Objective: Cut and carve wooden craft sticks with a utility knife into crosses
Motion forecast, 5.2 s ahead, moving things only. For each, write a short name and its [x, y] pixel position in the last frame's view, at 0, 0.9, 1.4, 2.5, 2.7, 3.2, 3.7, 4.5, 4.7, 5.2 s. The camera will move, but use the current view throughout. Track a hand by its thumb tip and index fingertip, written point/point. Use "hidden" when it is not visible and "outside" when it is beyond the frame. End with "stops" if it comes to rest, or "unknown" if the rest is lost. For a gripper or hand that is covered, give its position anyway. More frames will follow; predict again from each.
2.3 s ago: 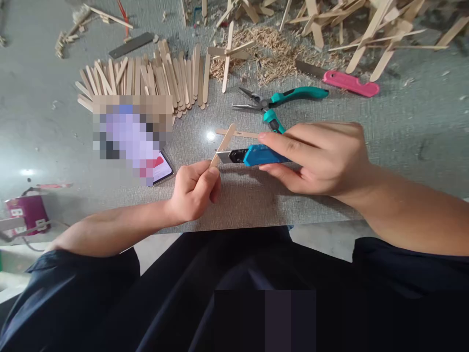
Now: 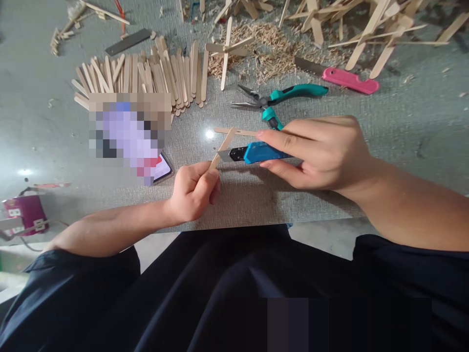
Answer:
blue utility knife: [262, 152] [260, 160] [260, 158] [259, 159] [259, 157] [260, 155] [264, 149] [281, 157] [277, 159] [280, 163]
slotted wooden craft stick: [218, 155] [218, 155] [218, 153] [217, 152] [217, 152] [216, 152] [218, 154] [239, 181] [236, 177] [235, 175]
left hand: [220, 165]/[213, 198] [219, 165]/[214, 196] [217, 163]/[213, 196] [219, 163]/[213, 196] [216, 163]/[212, 195] [217, 164]/[213, 195] [218, 165]/[214, 196] [235, 192]/[238, 194] [235, 185]/[239, 189] [237, 180]/[231, 181]
right hand: [259, 162]/[250, 137] [257, 172]/[246, 144] [258, 168]/[249, 140] [258, 170]/[248, 143] [256, 169]/[252, 142] [258, 167]/[252, 139] [260, 160]/[256, 132] [253, 169]/[263, 166] [253, 168]/[259, 167] [256, 172]/[259, 172]

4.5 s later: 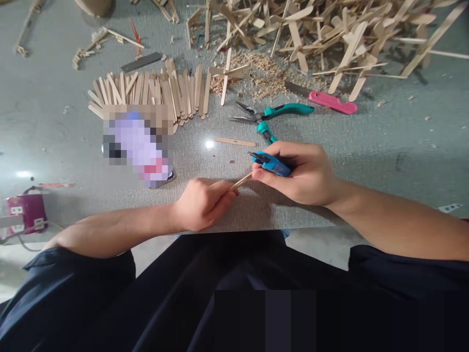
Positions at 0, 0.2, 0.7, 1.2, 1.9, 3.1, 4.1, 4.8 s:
blue utility knife: [273, 164] [270, 167] [272, 170] [272, 135] [256, 161] [241, 164] [255, 171] [251, 165]
slotted wooden craft stick: [236, 186] [233, 182] [232, 180] [223, 167] [212, 158] [212, 158] [210, 156] [198, 152]
slotted wooden craft stick: [235, 142] [235, 142] [235, 142] [235, 142] [235, 142] [235, 142] [235, 142] [237, 157]
left hand: [233, 196]/[235, 199] [232, 189]/[236, 193] [234, 184]/[228, 186] [234, 181]/[218, 175] [220, 163]/[209, 170] [216, 159]/[209, 172] [216, 157]/[209, 169] [203, 153]/[200, 162]
right hand: [249, 175]/[257, 173] [248, 174]/[254, 173] [251, 177]/[254, 178] [261, 156]/[247, 152] [249, 170]/[241, 143] [246, 171]/[230, 143] [249, 167]/[242, 163] [268, 158]/[252, 158]

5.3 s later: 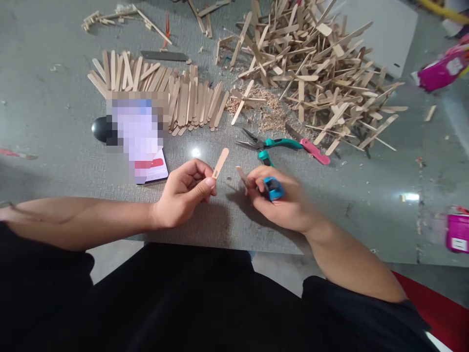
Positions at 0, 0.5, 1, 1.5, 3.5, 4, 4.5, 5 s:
blue utility knife: [273, 189] [307, 166] [307, 165] [304, 164] [275, 191] [252, 193] stops
slotted wooden craft stick: [216, 173] [219, 178] [218, 178] [219, 181] [222, 178] [223, 176] [225, 179] [227, 179]
slotted wooden craft stick: [245, 181] [244, 186] [243, 185] [243, 186] [220, 181] stops
left hand: [222, 179]/[209, 183] [227, 187]/[212, 188] [225, 184]/[211, 185] [228, 188]/[212, 189] [233, 189]/[227, 180] [230, 188]/[231, 179] [233, 192]/[234, 182] [235, 187]/[230, 181]
right hand: [250, 192]/[259, 194] [254, 191]/[279, 189] [253, 190]/[278, 187] [252, 189]/[278, 186] [248, 198]/[256, 189] [240, 206]/[243, 188] stops

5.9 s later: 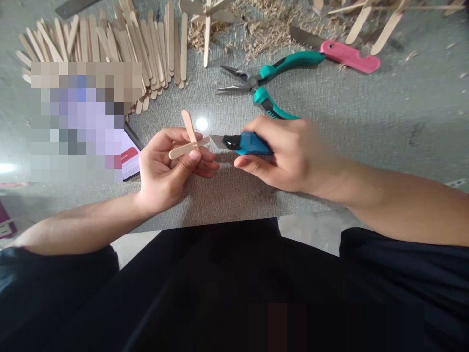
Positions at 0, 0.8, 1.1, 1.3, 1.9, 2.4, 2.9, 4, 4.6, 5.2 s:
blue utility knife: [251, 145] [245, 156] [244, 156] [244, 155] [244, 155] [254, 136] [244, 152] [244, 152] [243, 153] [259, 129]
slotted wooden craft stick: [194, 142] [201, 148] [201, 148] [201, 148] [202, 146] [202, 154] [196, 139] [201, 144] [201, 147] [197, 141]
slotted wooden craft stick: [195, 146] [200, 154] [200, 154] [200, 154] [201, 152] [201, 159] [196, 144] [200, 150] [201, 151] [221, 139]
left hand: [205, 152]/[196, 142] [210, 154]/[203, 147] [213, 153]/[204, 148] [213, 154]/[203, 148] [211, 156]/[207, 148] [210, 156]/[206, 151] [208, 149]/[196, 141] [214, 151]/[203, 145] [211, 156]/[203, 147] [207, 149]/[197, 139]
right hand: [231, 163]/[240, 145] [226, 176]/[235, 154] [223, 174]/[234, 152] [223, 174]/[234, 152] [223, 166]/[239, 151] [229, 150]/[251, 141] [223, 161]/[242, 153] [223, 162]/[240, 152] [221, 164]/[240, 153] [233, 140]/[254, 141]

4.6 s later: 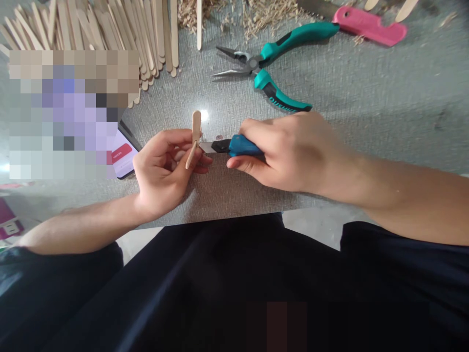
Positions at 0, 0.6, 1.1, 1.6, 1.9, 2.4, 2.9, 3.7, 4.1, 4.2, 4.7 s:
blue utility knife: [243, 146] [259, 118] [252, 126] [249, 142] [246, 144] [248, 145] [246, 145] [246, 153] stops
slotted wooden craft stick: [196, 141] [190, 135] [189, 137] [188, 140] [188, 144] [190, 145] [190, 146] [201, 149] [203, 151] [201, 151] [198, 155]
slotted wooden craft stick: [196, 146] [217, 132] [214, 134] [202, 92] stops
left hand: [206, 150]/[198, 142] [200, 144]/[190, 133] [199, 145]/[191, 131] [194, 149]/[186, 135] [197, 153]/[188, 145] [201, 152]/[190, 147] [202, 152]/[189, 154] [211, 160]/[192, 159] [213, 162]/[197, 162] [213, 161]/[196, 163] [210, 162]/[192, 167]
right hand: [218, 159]/[240, 146] [228, 132]/[254, 133] [230, 137]/[237, 138] [225, 169]/[234, 139] [224, 171]/[236, 146] [225, 169]/[236, 145] [224, 170]/[238, 147] [223, 171]/[250, 158] [225, 175]/[251, 160] [226, 174]/[251, 160] [224, 178]/[253, 163]

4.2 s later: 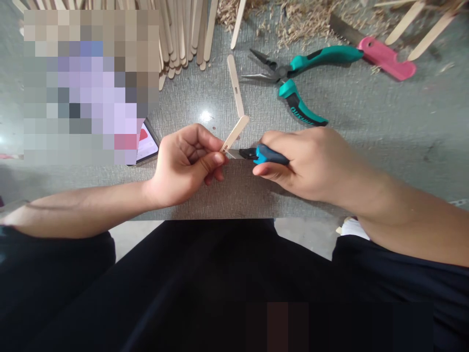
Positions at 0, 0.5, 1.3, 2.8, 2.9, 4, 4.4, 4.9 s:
left hand: [237, 157]/[217, 158] [238, 157]/[212, 161] [238, 150]/[214, 150] [237, 152]/[212, 150] [237, 152]/[211, 151] [234, 152]/[208, 152] [233, 152]/[211, 154] [231, 158]/[206, 158]
right hand: [251, 172]/[265, 163] [249, 175]/[267, 166] [245, 175]/[261, 164] [241, 171]/[265, 164] [242, 172]/[265, 164] [242, 171]/[266, 163] [246, 174]/[264, 162] [238, 173]/[255, 162]

